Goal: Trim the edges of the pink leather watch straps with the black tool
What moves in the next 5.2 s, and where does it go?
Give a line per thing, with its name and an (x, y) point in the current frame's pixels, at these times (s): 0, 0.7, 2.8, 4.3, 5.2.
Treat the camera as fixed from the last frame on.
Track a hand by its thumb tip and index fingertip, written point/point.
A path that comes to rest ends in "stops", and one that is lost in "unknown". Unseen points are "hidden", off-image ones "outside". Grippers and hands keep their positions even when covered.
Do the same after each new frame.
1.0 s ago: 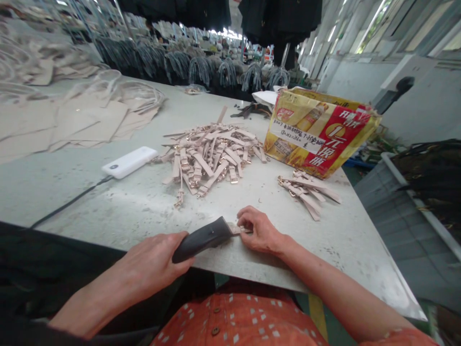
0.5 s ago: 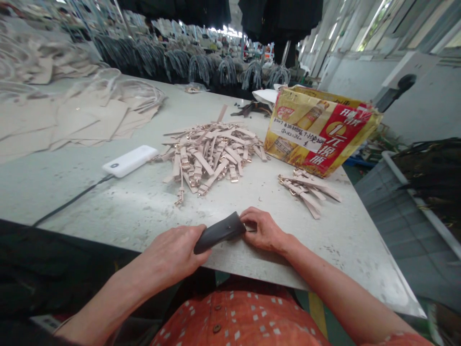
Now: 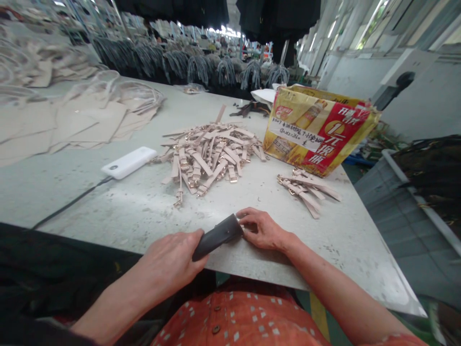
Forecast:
black electric trimmer: (216, 237) (218, 235) (191, 254) (225, 236) (224, 237)
pink leather strap: (243, 227) hidden (233, 243) (253, 234) (251, 233)
left hand: (199, 254)/(199, 254) (205, 252)/(202, 250) (178, 277)/(180, 274) (209, 255)/(205, 254) (208, 254)/(206, 252)
right hand: (244, 234)/(235, 233) (248, 232)/(233, 233) (242, 249)/(237, 248) (245, 245)/(238, 214) (245, 245)/(239, 209)

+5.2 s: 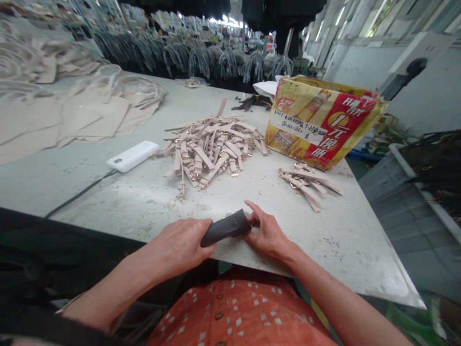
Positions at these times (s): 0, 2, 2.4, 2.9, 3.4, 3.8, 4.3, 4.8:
black electric trimmer: (225, 229) (181, 229) (181, 232) (190, 231) (195, 232) (205, 238) (224, 232) (219, 235)
pink leather strap: hidden (233, 172) (239, 201) (244, 199) (238, 221) (243, 228) (252, 226) (251, 228)
left hand: (210, 244)/(208, 243) (176, 246)/(173, 246) (178, 249)/(175, 247) (187, 248)/(181, 249) (189, 250)/(186, 249) (193, 255)/(191, 259) (209, 245)/(207, 245) (204, 249)/(201, 252)
right hand: (245, 237)/(240, 203) (224, 178)/(228, 167) (229, 217)/(226, 219) (246, 213)/(242, 207) (238, 226)/(233, 223) (244, 234)/(235, 229) (249, 236)/(236, 207) (248, 236)/(236, 209)

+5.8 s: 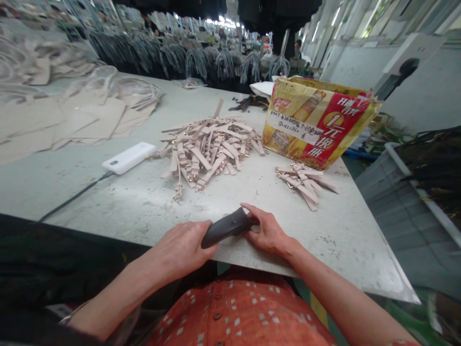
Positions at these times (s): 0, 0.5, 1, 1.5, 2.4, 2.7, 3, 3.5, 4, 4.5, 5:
black electric trimmer: (225, 228) (219, 233) (208, 232) (217, 223) (194, 227) (198, 235) (208, 236) (203, 234) (203, 234) (209, 227) (215, 225)
pink leather strap: (254, 229) (251, 230) (246, 228) (249, 226) (240, 225) (241, 227) (244, 227) (242, 227) (242, 227) (244, 229) (248, 230)
left hand: (211, 243)/(208, 242) (203, 250)/(201, 250) (197, 248)/(193, 250) (205, 239)/(202, 238) (184, 245)/(178, 248) (186, 254)/(182, 254) (194, 254)/(193, 253) (193, 252)/(191, 251) (192, 251)/(190, 251) (199, 244)/(196, 243) (203, 242)/(200, 244)
right hand: (245, 235)/(236, 206) (243, 235)/(235, 206) (244, 234)/(236, 203) (242, 231)/(237, 204) (243, 227)/(239, 232) (241, 229)/(240, 233) (241, 230)/(236, 228) (239, 229)/(237, 233) (242, 220)/(239, 224) (243, 219)/(241, 222) (245, 235)/(239, 224)

